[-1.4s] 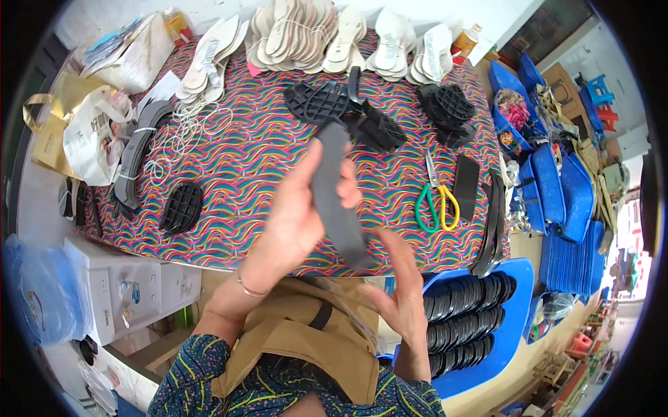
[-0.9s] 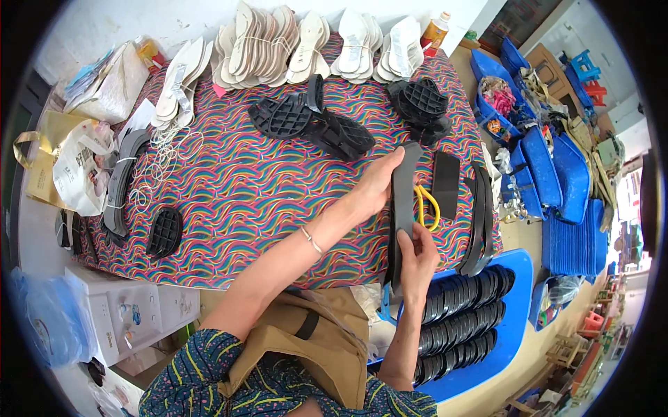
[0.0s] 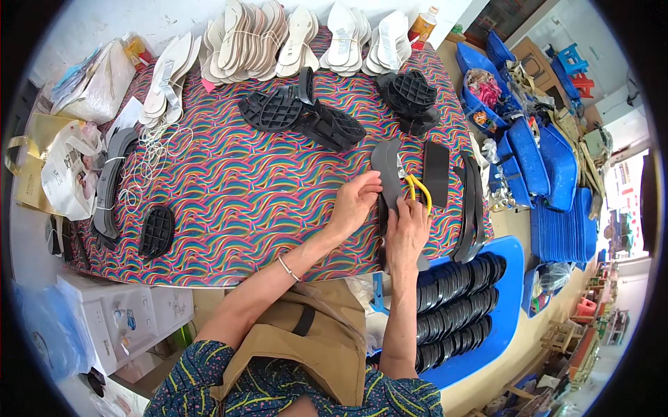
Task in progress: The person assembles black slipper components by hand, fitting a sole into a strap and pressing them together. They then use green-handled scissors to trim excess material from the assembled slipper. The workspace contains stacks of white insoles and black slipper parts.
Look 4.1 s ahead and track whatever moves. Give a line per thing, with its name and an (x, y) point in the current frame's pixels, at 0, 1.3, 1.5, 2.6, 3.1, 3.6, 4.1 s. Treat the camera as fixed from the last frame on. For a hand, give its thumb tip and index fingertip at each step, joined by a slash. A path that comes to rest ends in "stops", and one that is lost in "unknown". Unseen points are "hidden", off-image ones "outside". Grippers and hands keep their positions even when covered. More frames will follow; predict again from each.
single dark gray curved strip: hidden hidden (451, 189) (309, 242) (355, 245) (379, 346) (329, 271)
left hand: (375, 196)/(379, 173) (387, 207)/(397, 194) (391, 209)/(401, 198) (314, 243)/(323, 236) (322, 282)/(330, 283) (276, 136)/(282, 133) (309, 81)/(300, 72)
right hand: (394, 212)/(400, 200) (406, 203)/(407, 207) (459, 210)/(454, 209) (323, 227)/(316, 226) (406, 192)/(403, 192) (466, 293)/(456, 288) (329, 261)/(324, 260)

